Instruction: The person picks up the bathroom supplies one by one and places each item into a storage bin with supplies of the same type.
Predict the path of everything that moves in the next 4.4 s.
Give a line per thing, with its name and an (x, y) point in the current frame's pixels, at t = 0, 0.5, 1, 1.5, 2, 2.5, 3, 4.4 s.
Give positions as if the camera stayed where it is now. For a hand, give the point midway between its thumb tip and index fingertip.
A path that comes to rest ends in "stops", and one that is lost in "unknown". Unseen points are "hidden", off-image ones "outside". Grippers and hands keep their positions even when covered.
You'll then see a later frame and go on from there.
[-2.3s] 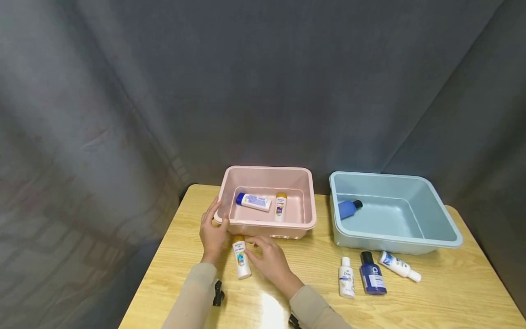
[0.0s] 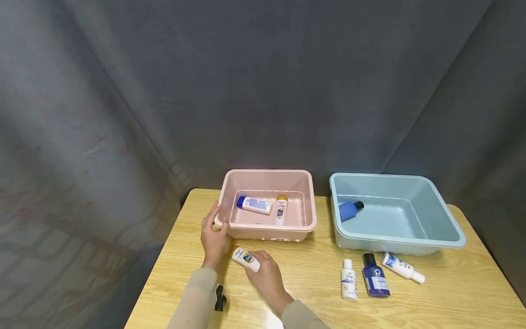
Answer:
white sunscreen bottle with orange cap: (245, 260) (250, 259) (252, 260) (258, 259) (262, 258) (263, 257) (269, 254) (260, 234)
right hand: (249, 265) (254, 264) (257, 265) (262, 263) (267, 263) (269, 263) (275, 260) (265, 238)

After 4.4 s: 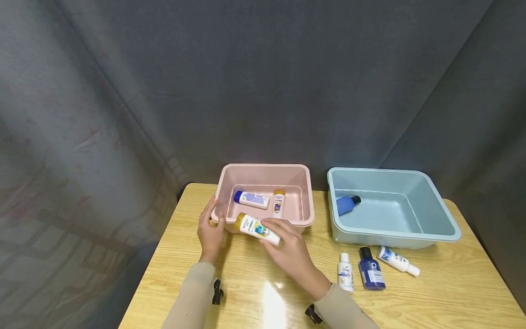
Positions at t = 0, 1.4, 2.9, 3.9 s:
white sunscreen bottle with orange cap: (258, 229) (256, 208) (257, 202) (255, 208)
right hand: (263, 234) (260, 210) (261, 203) (258, 208)

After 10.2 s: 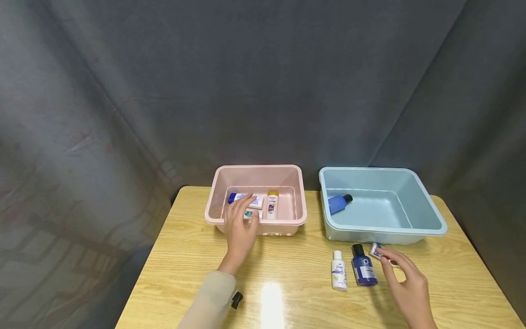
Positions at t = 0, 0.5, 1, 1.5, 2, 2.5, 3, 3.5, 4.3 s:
left hand: (259, 206) (285, 204) (307, 208) (321, 207) (334, 207) (337, 206) stops
right hand: (386, 258) (391, 258) (393, 261) (392, 261) (386, 263) (377, 265) (361, 269) (345, 268) (339, 269)

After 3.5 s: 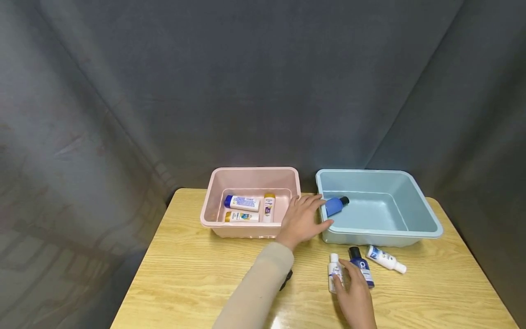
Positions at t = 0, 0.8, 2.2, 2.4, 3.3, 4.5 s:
small white Dove bottle: (334, 273) (334, 272) (332, 271) (333, 272) (348, 272) (363, 264)
right hand: (342, 271) (336, 272) (333, 273) (334, 274) (350, 273) (366, 266)

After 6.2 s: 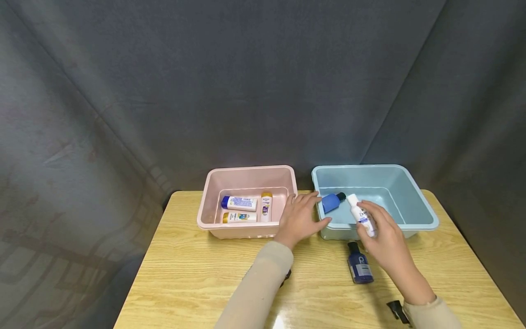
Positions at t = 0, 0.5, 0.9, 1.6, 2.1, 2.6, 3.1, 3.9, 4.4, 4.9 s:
small white Dove bottle: (362, 216) (360, 208) (358, 201) (357, 199) (355, 203) (354, 204) (353, 204) (352, 218) stops
right hand: (365, 217) (363, 209) (362, 201) (361, 199) (359, 203) (357, 206) (356, 206) (356, 205) (359, 205) (371, 211)

